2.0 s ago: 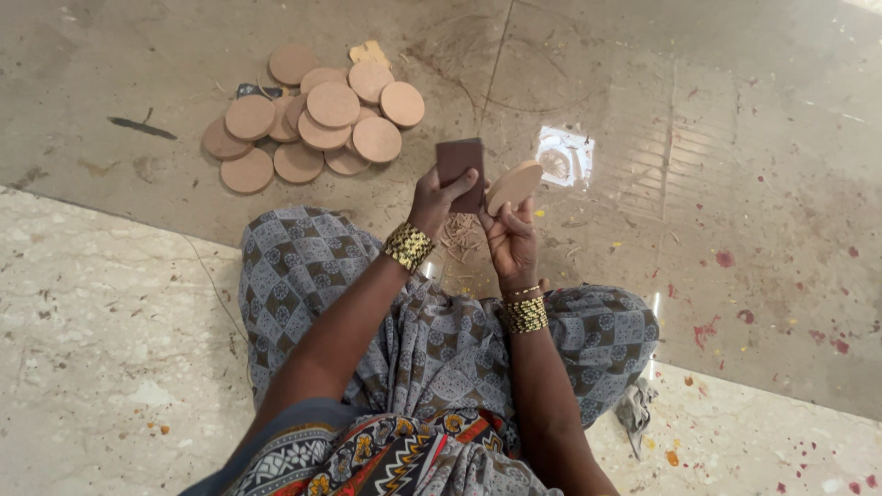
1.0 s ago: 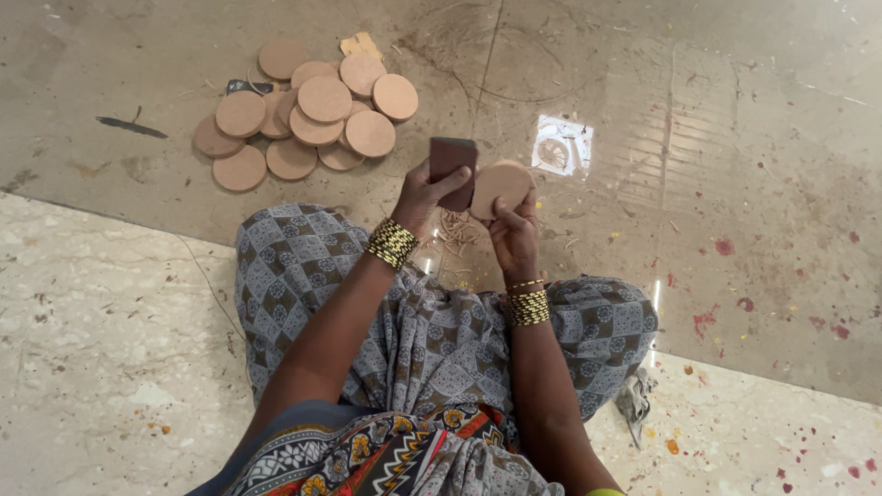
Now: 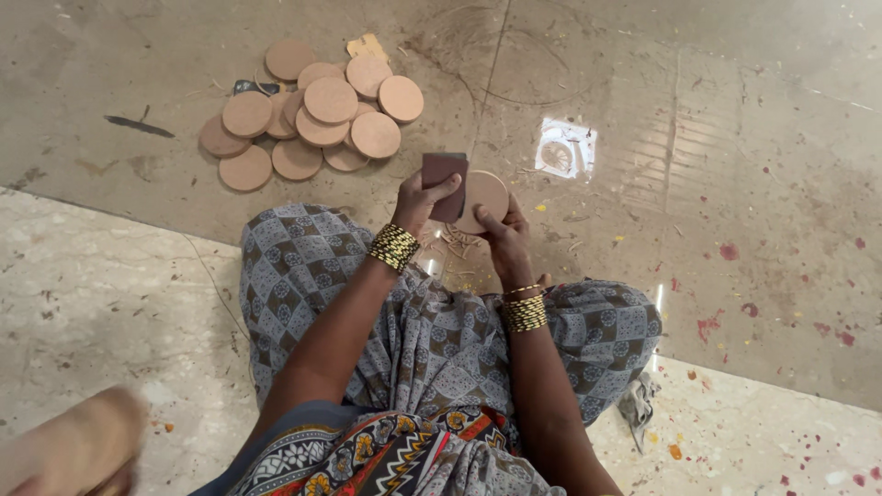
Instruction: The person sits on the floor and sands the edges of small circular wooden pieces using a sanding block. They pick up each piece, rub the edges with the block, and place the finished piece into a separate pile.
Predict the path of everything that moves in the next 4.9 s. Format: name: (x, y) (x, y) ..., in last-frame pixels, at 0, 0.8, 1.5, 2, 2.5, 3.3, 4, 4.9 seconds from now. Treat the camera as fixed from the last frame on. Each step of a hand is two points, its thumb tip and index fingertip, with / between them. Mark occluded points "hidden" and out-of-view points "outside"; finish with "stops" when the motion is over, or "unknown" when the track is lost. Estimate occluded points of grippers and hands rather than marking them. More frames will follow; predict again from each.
dark brown sanding block: (444, 186) (407, 198) (411, 190) (458, 208) (469, 208) (474, 217) (486, 209) (491, 211)
round wooden disc: (480, 201) (433, 170) (421, 125) stops
round wooden disc: (375, 135) (375, 135) (375, 135) (375, 135) (375, 135) (375, 135) (462, 201) (470, 215)
left hand: (460, 174)/(456, 166) (413, 171)/(407, 175) (420, 168)/(416, 167) (462, 189)/(456, 187) (465, 194)/(460, 188) (404, 148)/(401, 148) (466, 203)/(454, 194) (471, 220)/(471, 206)
right hand: (483, 207)/(487, 186) (433, 166)/(439, 151) (405, 168)/(401, 170) (453, 193)/(455, 190) (463, 197)/(466, 194) (474, 205)/(474, 196) (483, 191)/(491, 188) (492, 185)/(492, 184)

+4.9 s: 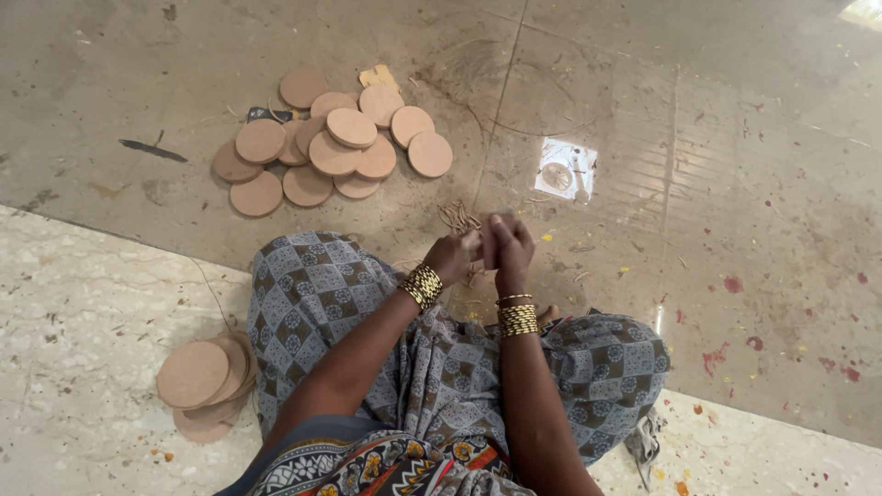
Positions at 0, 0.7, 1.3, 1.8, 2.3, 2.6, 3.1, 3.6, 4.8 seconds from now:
dark brown sanding block: (498, 238) (503, 244) (501, 225) (504, 232) (500, 226) (507, 239) (515, 226) (509, 226) (485, 237)
round wooden disc: (477, 244) (478, 232) (470, 221) (476, 224) (468, 227) (481, 229) (462, 216) (479, 218) (462, 231)
left hand: (476, 247)/(477, 232) (481, 226)/(474, 220) (475, 228)/(474, 210) (483, 227)/(470, 205) (480, 233)/(473, 218) (487, 230)/(484, 218) (469, 205)/(463, 198) (482, 215)/(482, 204) (455, 205)/(450, 205)
right hand: (498, 213)/(498, 212) (514, 217)/(502, 217) (494, 217)/(500, 203) (510, 211)/(503, 209) (497, 213)/(500, 205) (507, 216)/(500, 216) (515, 211)/(513, 204) (515, 209)/(504, 209) (478, 223)/(481, 218)

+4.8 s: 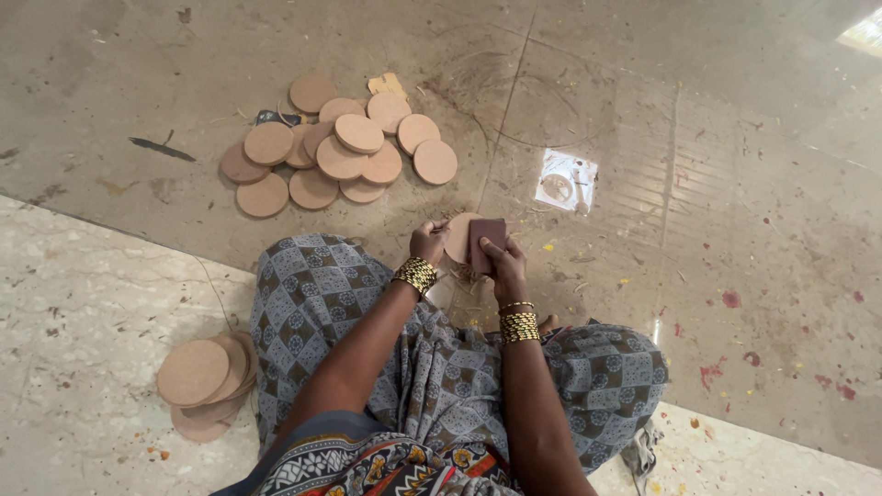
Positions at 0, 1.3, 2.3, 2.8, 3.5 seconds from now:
dark brown sanding block: (487, 245) (501, 240) (522, 229) (516, 229) (527, 228)
round wooden disc: (464, 238) (467, 222) (487, 237) (476, 226) (486, 219)
left hand: (458, 213)/(453, 212) (464, 221)/(464, 217) (474, 240)/(483, 229) (483, 233)/(482, 218) (490, 223)/(482, 212)
right hand: (480, 231)/(483, 226) (499, 226)/(503, 220) (523, 216)/(519, 216) (516, 214)/(517, 208) (533, 220)/(525, 214)

